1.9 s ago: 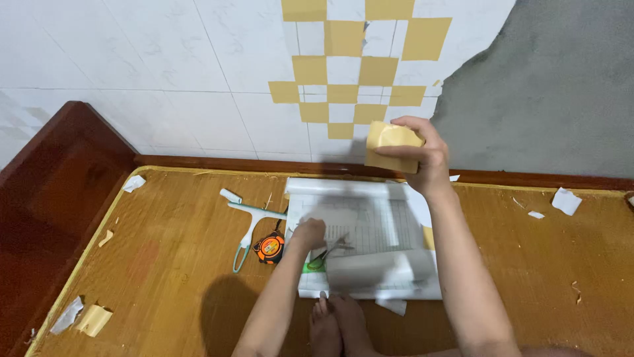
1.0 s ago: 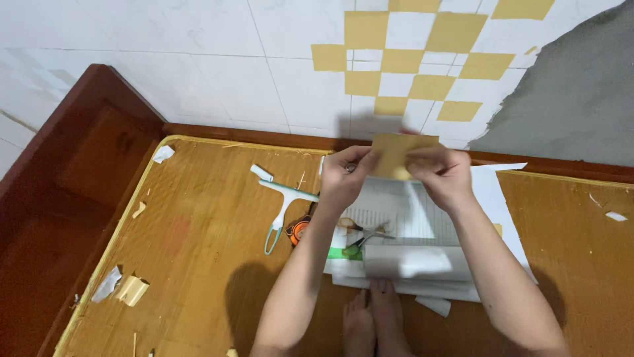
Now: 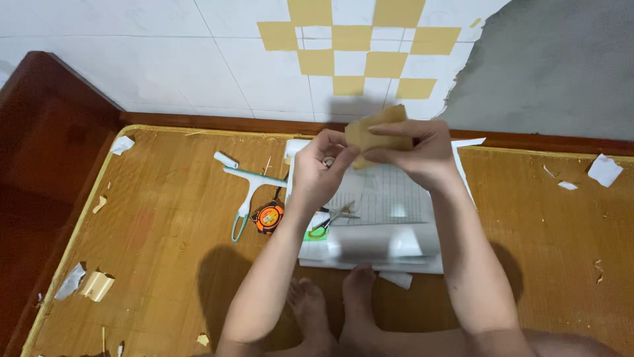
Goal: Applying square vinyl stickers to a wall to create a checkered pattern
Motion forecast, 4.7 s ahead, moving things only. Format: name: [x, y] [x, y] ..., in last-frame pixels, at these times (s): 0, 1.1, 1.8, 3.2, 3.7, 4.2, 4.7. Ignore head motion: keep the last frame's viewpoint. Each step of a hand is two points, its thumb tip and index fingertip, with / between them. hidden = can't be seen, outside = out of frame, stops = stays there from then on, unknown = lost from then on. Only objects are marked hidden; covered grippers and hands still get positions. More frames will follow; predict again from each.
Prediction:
yellow square vinyl sticker: [378, 136] [456, 73] [435, 80] [407, 113] [418, 108] [401, 114] [397, 115]
scissors with orange and black handles: [335, 217] [336, 207] [356, 208] [356, 209] [351, 155] [359, 150] [357, 148]
left hand: [358, 146]/[352, 148] [328, 230]/[322, 228] [344, 214]/[342, 211] [341, 212]/[342, 204] [364, 180]/[350, 162] [358, 178]/[356, 154] [355, 176]/[356, 153]
right hand: [369, 158]/[378, 132] [445, 83]/[468, 60] [428, 85]/[444, 70] [386, 129]/[411, 96] [390, 120]/[420, 92] [377, 128]/[404, 98] [375, 128]/[402, 100]

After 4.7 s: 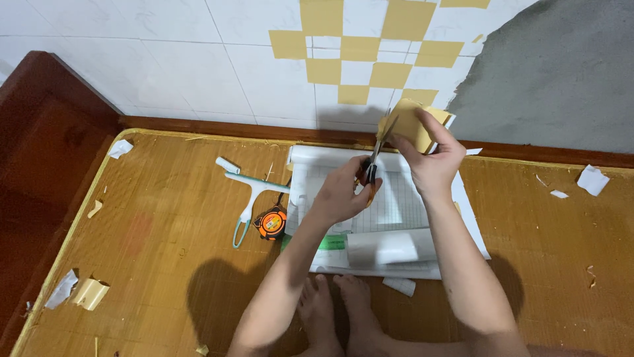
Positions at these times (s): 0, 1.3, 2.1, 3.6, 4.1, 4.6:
yellow square vinyl sticker: [415, 126] [404, 130] [397, 135] [381, 149] [386, 144] [440, 126]
scissors with orange and black handles: [374, 157] [371, 155] [369, 150] [325, 148] [331, 150] [382, 165]
left hand: [370, 184]/[372, 161] [368, 181]/[370, 161] [364, 176]/[366, 160] [357, 158]/[343, 148] [363, 161]/[350, 151] [380, 197]/[376, 168]
right hand: [392, 138]/[421, 111] [382, 147]/[407, 119] [375, 154]/[396, 127] [403, 132]/[426, 138] [365, 160]/[387, 126] [402, 150]/[452, 96]

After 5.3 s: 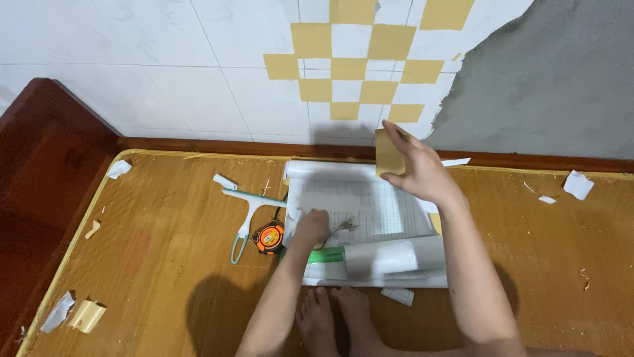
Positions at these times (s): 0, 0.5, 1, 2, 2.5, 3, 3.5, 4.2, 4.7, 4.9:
yellow square vinyl sticker: [392, 152] [358, 159] [361, 164] [363, 193] [362, 192] [354, 194] [353, 192] [355, 198] stops
left hand: [325, 225]/[320, 226] [337, 172]/[343, 164] [356, 174]/[359, 163] [364, 181]/[368, 179] [363, 170]/[371, 170] [355, 174]/[361, 176] [350, 178]/[359, 179] [349, 180]/[365, 183] [352, 183]/[364, 187] [352, 184]/[363, 187]
right hand: [384, 183]/[385, 127] [356, 180]/[360, 136] [355, 174]/[358, 172] [372, 189]/[368, 179] [375, 183]/[373, 177] [369, 179]/[376, 154] [370, 180]/[382, 151] [372, 185]/[388, 159] stops

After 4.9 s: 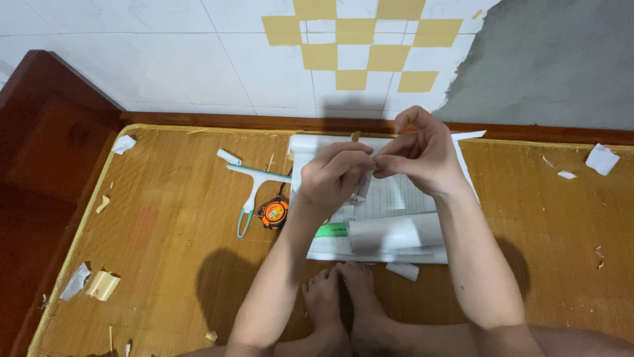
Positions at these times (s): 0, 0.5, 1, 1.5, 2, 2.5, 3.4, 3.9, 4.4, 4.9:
yellow square vinyl sticker: [364, 175] [365, 176] [373, 177] [367, 144] [387, 154] [467, 143] outside [619, 101] [572, 23] outside
white sticker backing paper: hidden hidden hidden hidden hidden hidden [630, 150] [405, 125] [401, 131] [397, 136]
left hand: [359, 157]/[371, 161] [358, 161]/[377, 169] [377, 176]/[376, 180] [373, 175]/[387, 187] [364, 179]/[369, 175] [315, 121]/[317, 128] outside [398, 119]/[393, 132] [533, 43]/[531, 24] outside
right hand: [380, 161]/[400, 133] [378, 169]/[401, 141] [391, 178]/[412, 148] [393, 180]/[418, 155] [400, 158]/[419, 139] [505, 132]/[524, 112] outside outside [574, 44]/[588, 42] outside

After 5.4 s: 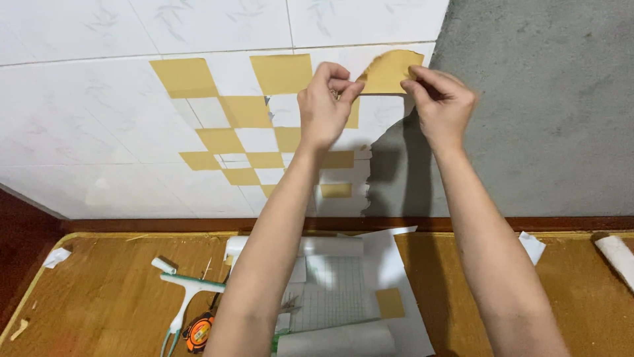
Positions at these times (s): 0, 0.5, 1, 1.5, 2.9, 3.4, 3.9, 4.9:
left hand: [359, 86]/[348, 77] [357, 81]/[355, 80] [358, 79]/[354, 81] [363, 86]/[359, 84] [360, 83]/[358, 67] [358, 82]/[354, 70] [359, 82]/[341, 76] [335, 89]/[361, 60]
right hand: [407, 81]/[415, 67] [406, 76]/[417, 61] [405, 76]/[413, 61] [398, 80]/[403, 74] [403, 78]/[409, 64] [401, 79]/[408, 64] [401, 80]/[407, 66] [394, 119]/[407, 75]

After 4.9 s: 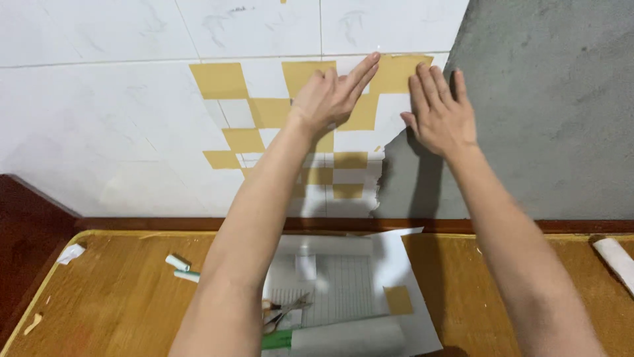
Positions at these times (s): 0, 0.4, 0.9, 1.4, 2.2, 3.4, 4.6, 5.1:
green plastic ruler: [277, 340] [277, 340] [277, 340] [277, 340] [277, 340] [309, 162] [347, 84] [349, 81]
left hand: [350, 84]/[375, 58] [347, 111]/[381, 88] [353, 115]/[384, 99] [206, 130]/[203, 131] [213, 309]/[207, 301] [299, 176]/[317, 172] [331, 92]/[348, 73] [334, 93]/[351, 75]
right hand: [402, 111]/[415, 73] [404, 120]/[405, 73] [403, 135]/[401, 91] [382, 143]/[378, 94] [293, 349]/[294, 316] [374, 178]/[369, 169] [403, 84]/[395, 78] [402, 86]/[398, 81]

